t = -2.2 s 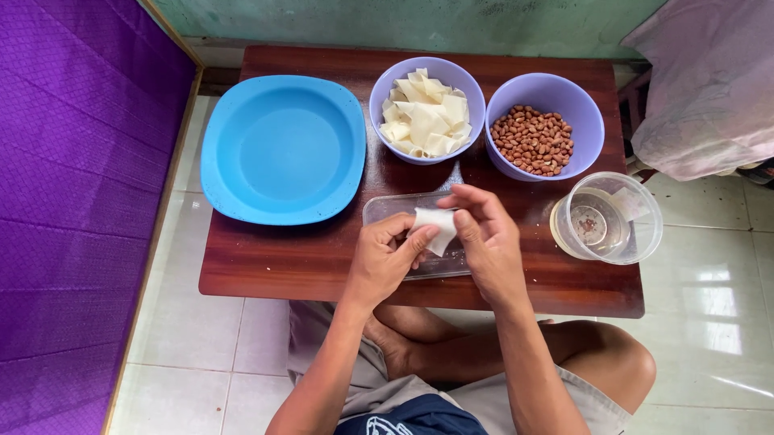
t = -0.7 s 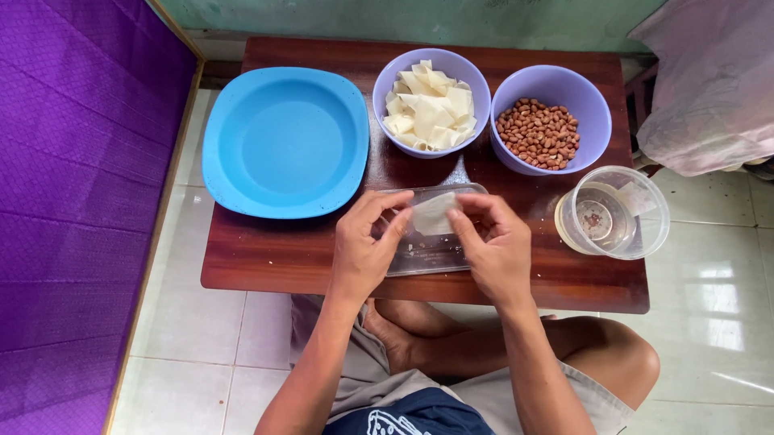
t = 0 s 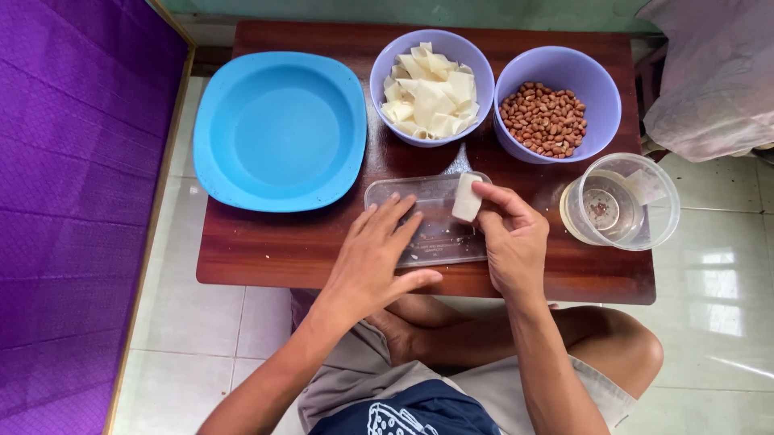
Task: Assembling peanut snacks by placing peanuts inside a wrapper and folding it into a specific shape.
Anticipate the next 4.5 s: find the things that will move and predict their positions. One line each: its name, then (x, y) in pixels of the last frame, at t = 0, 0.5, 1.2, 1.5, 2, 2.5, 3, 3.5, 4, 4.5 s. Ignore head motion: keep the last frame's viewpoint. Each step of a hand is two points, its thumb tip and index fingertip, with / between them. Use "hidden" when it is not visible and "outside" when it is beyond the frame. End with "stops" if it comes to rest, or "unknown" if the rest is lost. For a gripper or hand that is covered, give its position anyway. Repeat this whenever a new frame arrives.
white square pastry wrapper: (467, 197) (454, 211) (448, 221) (454, 219) (454, 218) (449, 217) (453, 211) (448, 213) stops
clear rectangular plastic lid: (429, 221) (446, 219) stops
left hand: (438, 276)/(420, 215) (431, 258)/(437, 240) (442, 227)/(441, 214) (440, 226)/(440, 213) (441, 226)/(439, 213) (439, 224)/(439, 209) (459, 245)/(448, 201) (444, 275)/(439, 217) stops
right hand: (478, 207)/(474, 185) (466, 203)/(469, 198) (455, 224)/(457, 204) (463, 236)/(470, 202) (456, 256)/(477, 209) (445, 254)/(464, 206) (447, 261)/(456, 216) (446, 264)/(454, 217) (442, 269)/(447, 217) (447, 269)/(455, 218)

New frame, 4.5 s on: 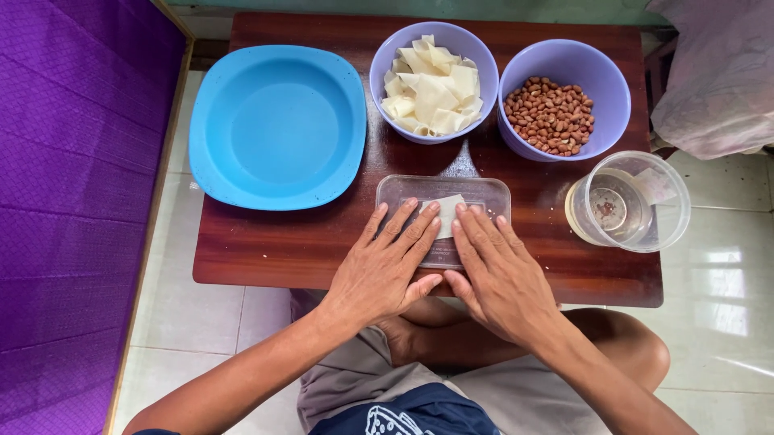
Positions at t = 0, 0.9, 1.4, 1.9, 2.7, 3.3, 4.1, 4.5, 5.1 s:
left hand: (442, 277)/(439, 217) (433, 258)/(438, 209) (443, 256)/(433, 210) (430, 228)/(438, 206) (437, 231)/(437, 215) (501, 161)/(515, 152) (513, 150)/(520, 134) (515, 150)/(521, 132) (520, 153)/(525, 133)
right hand: (445, 272)/(454, 220) (449, 275)/(452, 228) (452, 249)/(455, 216) (458, 247)/(458, 227) (458, 242)/(459, 223) (570, 145)/(563, 120) (589, 93)/(570, 89) (570, 123)/(559, 119) (578, 119)/(570, 114)

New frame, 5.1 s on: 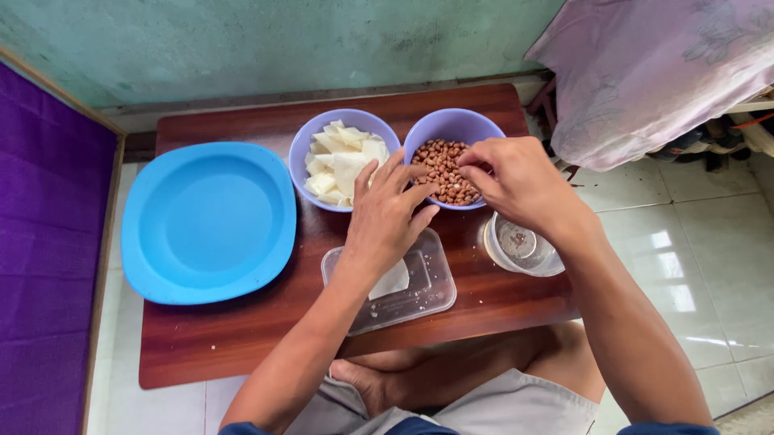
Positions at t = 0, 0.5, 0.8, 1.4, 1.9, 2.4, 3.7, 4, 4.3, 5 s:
white square pastry wrapper: (393, 280) (390, 268) (390, 267) (390, 265) (391, 261) stops
left hand: (434, 207)/(434, 189) (378, 287)/(378, 278) (378, 291)/(378, 284) (377, 290)/(375, 288) (382, 290)/(378, 288) (381, 288)/(377, 286) (387, 286)/(385, 285) stops
right hand: (471, 174)/(465, 169) (413, 279)/(404, 276) (413, 273)/(405, 270) (411, 275)/(405, 271) (391, 285)/(388, 285) (391, 289)/(387, 284) (394, 288)/(393, 287) (395, 286)/(391, 284) (393, 282)/(392, 279) (389, 280)/(391, 280)

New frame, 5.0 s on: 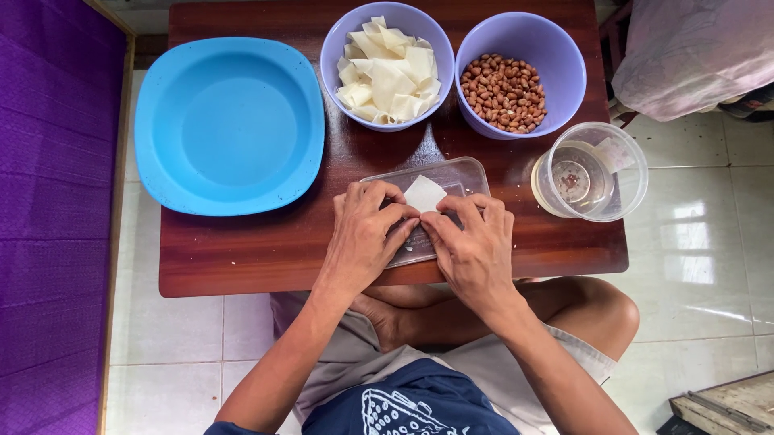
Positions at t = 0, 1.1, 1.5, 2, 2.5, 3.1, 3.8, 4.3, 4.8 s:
white square pastry wrapper: (423, 196) (426, 196) (423, 198) (422, 200) (420, 200) (419, 203) (412, 192) (438, 205) (403, 196)
left hand: (416, 221)/(415, 220) (418, 219)/(419, 214) (417, 220)/(415, 219) (416, 222)/(415, 218) (412, 221)/(413, 213) (409, 218)/(411, 207) (384, 202)/(394, 184) (428, 213)/(437, 192) (405, 200)/(409, 196)
right hand: (423, 218)/(424, 219) (426, 212)/(428, 213) (425, 214)/(428, 213) (423, 214)/(423, 214) (422, 209)/(423, 208) (419, 206)/(418, 202) (427, 193)/(424, 191) (442, 204)/(429, 224) (431, 194)/(417, 186)

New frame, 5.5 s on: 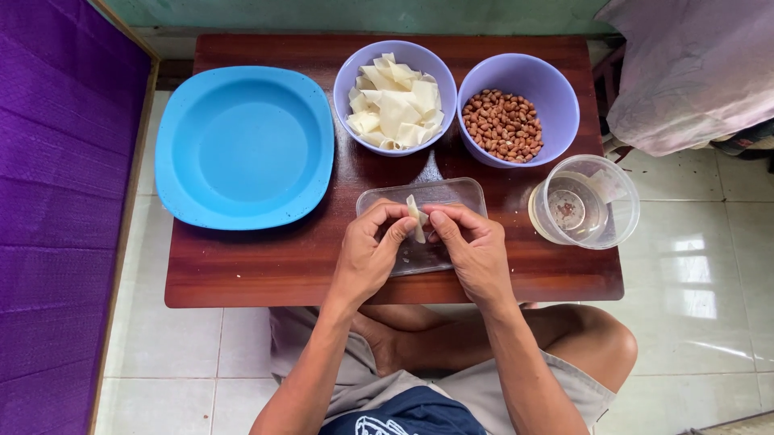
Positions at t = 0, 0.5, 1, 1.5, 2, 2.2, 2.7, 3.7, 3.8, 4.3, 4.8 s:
left hand: (415, 219)/(418, 221) (414, 222)/(418, 227) (413, 223)/(418, 225) (415, 224)/(421, 223) (414, 214)/(419, 214) (412, 208)/(417, 210) (412, 208)/(418, 207) (415, 220)/(406, 209) (421, 230)/(411, 211) (405, 207)/(408, 201) (411, 216)/(417, 199)
right hand: (432, 215)/(423, 211) (423, 224)/(423, 217) (425, 219)/(422, 214) (424, 222)/(422, 216) (435, 211)/(423, 206) (434, 208)/(421, 204) (425, 209)/(419, 213) (419, 229)/(410, 220) (414, 234)/(410, 225) (418, 236)/(417, 230) (424, 222)/(423, 216)

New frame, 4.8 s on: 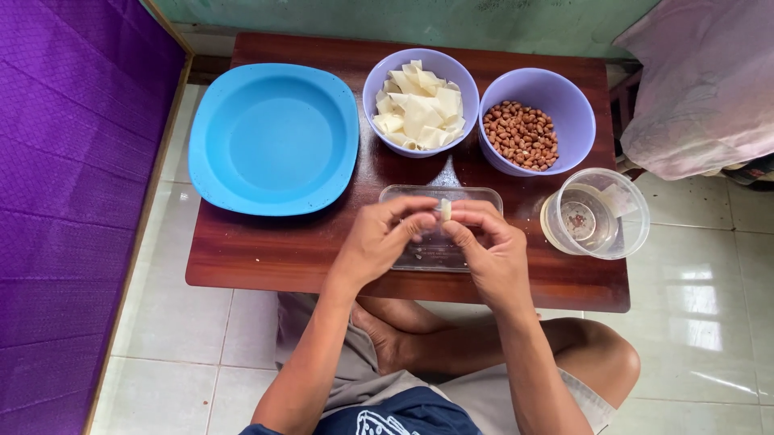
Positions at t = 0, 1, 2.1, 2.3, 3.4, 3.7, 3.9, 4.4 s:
white square pastry wrapper: (445, 211) (421, 214) (431, 213) (432, 214) (306, 187) stops
left hand: (432, 218)/(438, 203) (433, 224)/(431, 212) (426, 234)/(429, 228) (416, 236)/(420, 233) (298, 190)/(299, 186) stops
right hand: (444, 226)/(443, 220) (418, 231)/(421, 224) (435, 223)/(425, 219) (436, 219)/(428, 213) (315, 174)/(325, 183) (317, 174)/(329, 183) (319, 174)/(326, 183) (324, 173)/(327, 183)

